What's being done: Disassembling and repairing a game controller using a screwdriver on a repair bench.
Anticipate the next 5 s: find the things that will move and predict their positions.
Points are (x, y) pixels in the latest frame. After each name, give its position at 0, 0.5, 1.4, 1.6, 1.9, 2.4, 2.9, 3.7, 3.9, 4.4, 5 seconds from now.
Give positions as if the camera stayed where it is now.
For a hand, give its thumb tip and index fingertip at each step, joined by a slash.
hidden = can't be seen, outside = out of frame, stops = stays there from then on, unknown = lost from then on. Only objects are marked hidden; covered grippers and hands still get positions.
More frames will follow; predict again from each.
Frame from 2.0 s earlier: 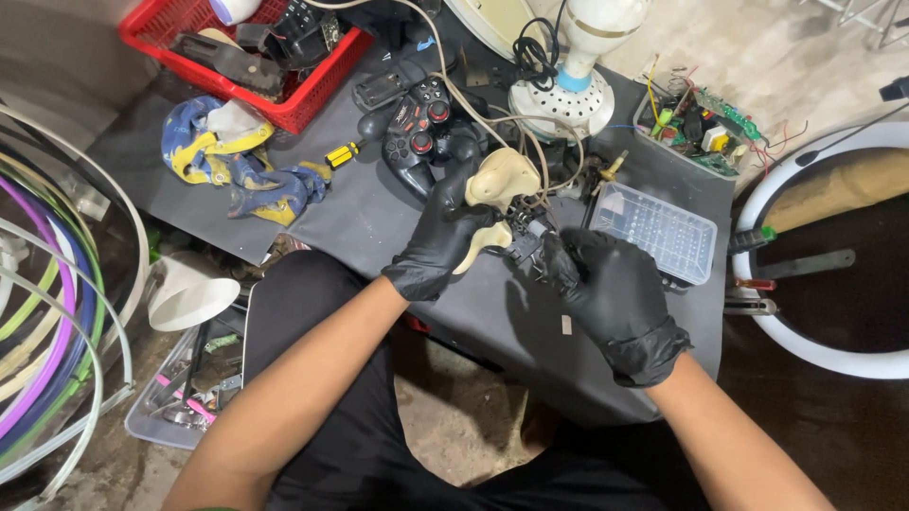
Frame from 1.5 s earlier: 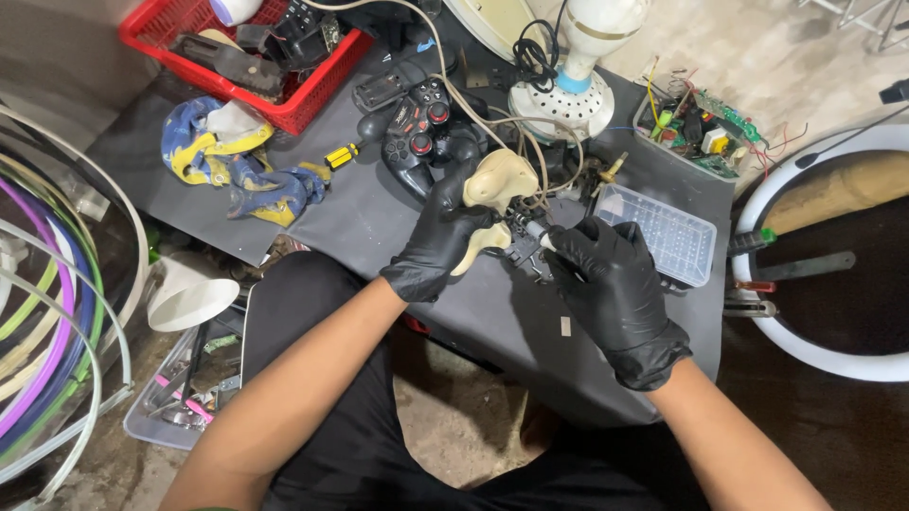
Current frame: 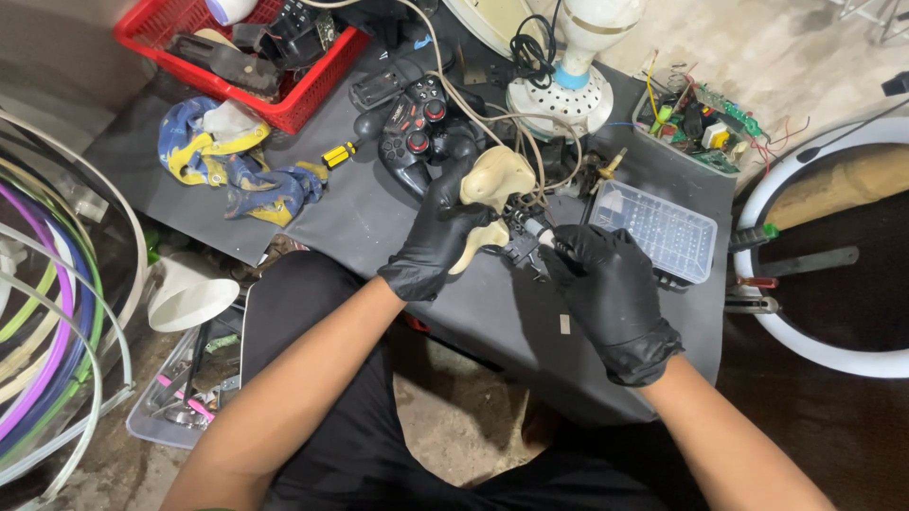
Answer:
cream wired game controller: (490, 200) (487, 198) (490, 201) (489, 201) (473, 191) (477, 192) (495, 209) (492, 196) (477, 183) (464, 178) (466, 179)
black and white screwdriver: (547, 237) (544, 238) (547, 242) (545, 245) (577, 230) (565, 212) (555, 208) (548, 200) (546, 196) (534, 216) (531, 221)
left hand: (502, 207)/(503, 157) (499, 206)/(501, 154) (492, 210)/(497, 158) (491, 211)/(499, 165) (479, 202)/(479, 175) (492, 201)/(499, 188) (495, 209)/(497, 183) (496, 197)/(507, 184) (487, 178)/(492, 170) (476, 177)/(468, 153) (486, 182)/(482, 162)
right hand: (549, 245)/(551, 240) (547, 256)/(556, 251) (545, 259)/(552, 244) (543, 271)/(549, 259) (560, 246)/(569, 233) (512, 220)/(522, 213) (505, 215)/(520, 208) (524, 221)/(526, 227) (535, 225)/(533, 195) (541, 243)/(540, 207) (539, 243)/(532, 210)

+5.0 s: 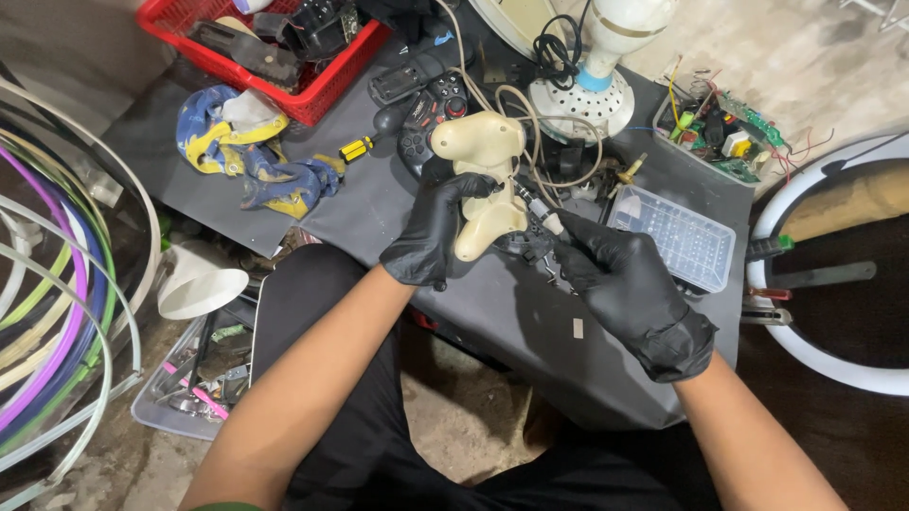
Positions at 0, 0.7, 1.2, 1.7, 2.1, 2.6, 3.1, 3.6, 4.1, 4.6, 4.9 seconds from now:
cream wired game controller: (489, 177) (492, 178) (493, 180) (503, 189) stops
left hand: (509, 182)/(506, 162) (496, 178)/(491, 146) (493, 178)/(490, 146) (495, 197)/(493, 135) (506, 201)/(501, 143) (512, 199)/(512, 152) (504, 192)/(503, 138) (512, 199)/(511, 140) (505, 198)/(503, 133) (509, 198)/(509, 136) (503, 201)/(505, 142)
right hand: (560, 245)/(554, 211) (566, 260)/(562, 218) (572, 266)/(564, 217) (571, 258)/(563, 226) (563, 245)/(566, 268) (556, 262)/(553, 232) (549, 259)/(544, 236) (558, 260)/(555, 248) (557, 235)/(555, 224) (551, 233)/(554, 217) (574, 249)/(563, 263)

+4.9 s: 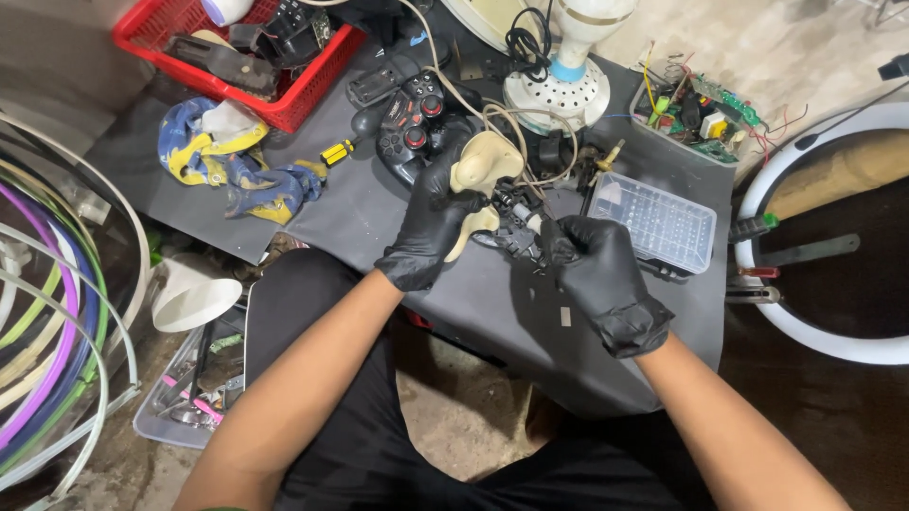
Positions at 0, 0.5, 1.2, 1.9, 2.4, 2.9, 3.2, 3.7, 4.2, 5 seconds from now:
cream wired game controller: (480, 185) (482, 186) (483, 186) (479, 184) (479, 185) (478, 185) (480, 186) (465, 180) (467, 179) (487, 157)
black and white screwdriver: (535, 223) (535, 222) (537, 224) (532, 224) (531, 223) (531, 222) (533, 221) (548, 213) (538, 208) (546, 179)
left hand: (481, 194)/(479, 136) (484, 195)/(483, 137) (485, 195)/(485, 142) (484, 194)/(482, 140) (480, 194)/(480, 140) (482, 192)/(481, 139) (483, 195)/(484, 141) (476, 187)/(480, 172) (451, 156)/(464, 145) (515, 193)/(522, 180)
right hand: (555, 237)/(545, 252) (553, 232)/(546, 256) (554, 233)/(548, 247) (538, 237)/(540, 245) (539, 236)/(541, 239) (542, 230)/(541, 234) (525, 229)/(534, 224) (544, 226)/(545, 225) (493, 221)/(518, 235) (503, 189)/(521, 220)

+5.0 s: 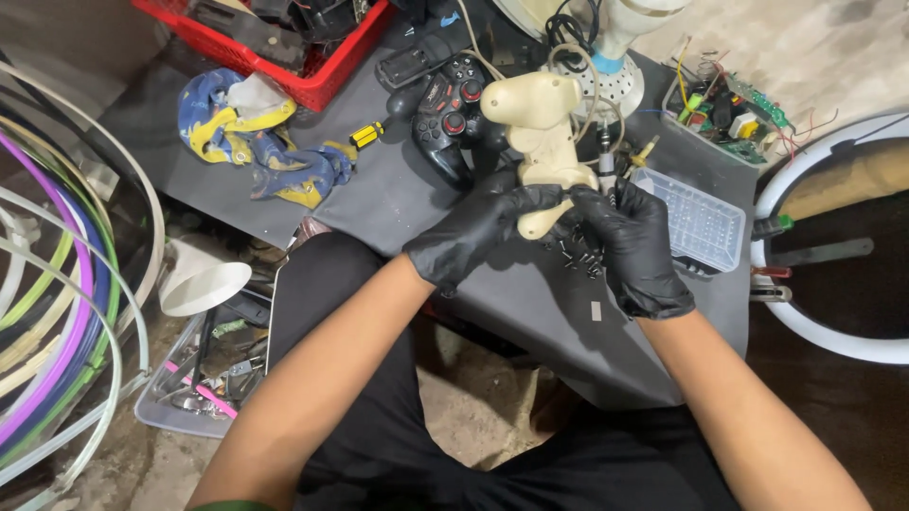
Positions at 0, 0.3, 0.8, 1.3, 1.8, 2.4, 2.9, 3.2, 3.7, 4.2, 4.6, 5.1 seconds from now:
cream wired game controller: (544, 148) (533, 142) (479, 113) (474, 114) (493, 132) (484, 146) (464, 141) (463, 143) (469, 147) (454, 143) (452, 146) (453, 153)
black and white screwdriver: (606, 173) (606, 163) (609, 195) (567, 241) (565, 244) (555, 248) (548, 242) (547, 237) (544, 236) (550, 226) (539, 229) (538, 230)
left hand: (576, 186)/(574, 172) (563, 171)/(559, 170) (533, 136)/(526, 118) (526, 135)/(514, 113) (540, 155)/(531, 138) (540, 150)/(525, 135) (519, 146)/(509, 130) (508, 130)/(494, 117) (518, 139)/(500, 130) (503, 129)/(484, 114) (505, 140)/(486, 125) (497, 156)/(479, 142)
right hand: (560, 181)/(576, 214) (585, 177)/(593, 195) (609, 232)/(613, 187) (585, 281)/(573, 237) (562, 281)/(569, 263) (559, 254)/(554, 244) (548, 259)/(546, 225) (545, 230)/(541, 239) (539, 252)/(546, 242) (546, 230)/(545, 205) (534, 248)/(533, 241) (544, 245)/(545, 254)

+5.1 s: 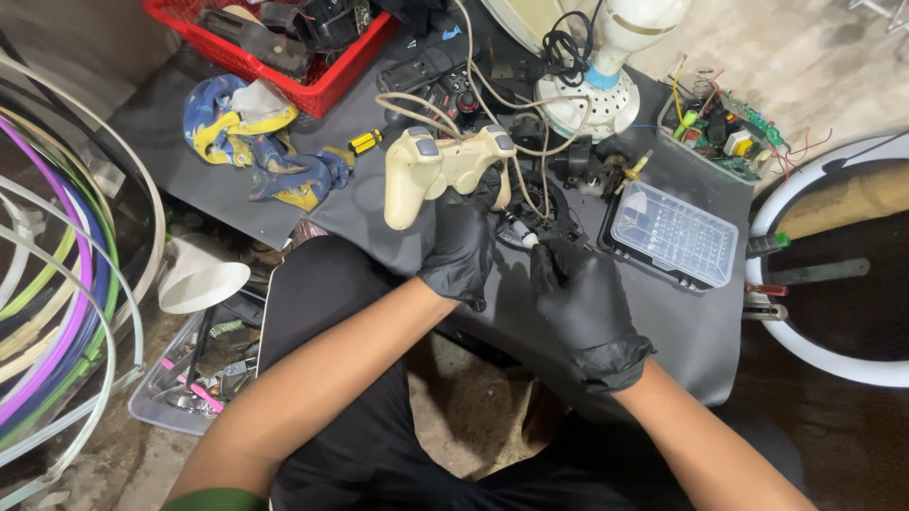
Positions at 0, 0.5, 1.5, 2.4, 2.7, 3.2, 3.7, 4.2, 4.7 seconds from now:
left hand: (493, 166)/(477, 152) (487, 172)/(476, 162) (484, 167)/(474, 156) (485, 162)/(476, 148) (478, 164)/(484, 155) (475, 170)/(484, 154) (448, 177)/(462, 151) stops
right hand: (535, 254)/(537, 264) (514, 277)/(517, 248) (521, 268)/(538, 268) (527, 255)/(528, 257) (530, 253)/(545, 269) (529, 269)/(551, 265) (535, 283)/(549, 281) (501, 278)/(544, 224) (521, 261)/(533, 255)

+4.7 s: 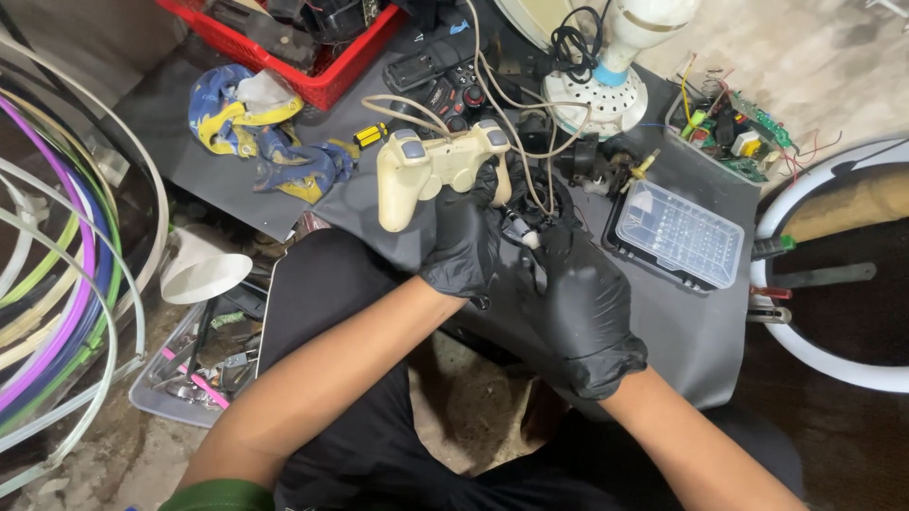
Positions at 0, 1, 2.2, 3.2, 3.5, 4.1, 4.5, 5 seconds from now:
left hand: (456, 178)/(470, 146) (465, 183)/(471, 147) (447, 165)/(471, 148) (482, 155)/(470, 139) stops
right hand: (525, 258)/(537, 252) (539, 264)/(557, 266) (541, 246)/(546, 251) (535, 253)/(539, 235) (536, 250)/(538, 237) (532, 236)/(534, 237) (529, 258)/(534, 260) (540, 260)/(546, 261)

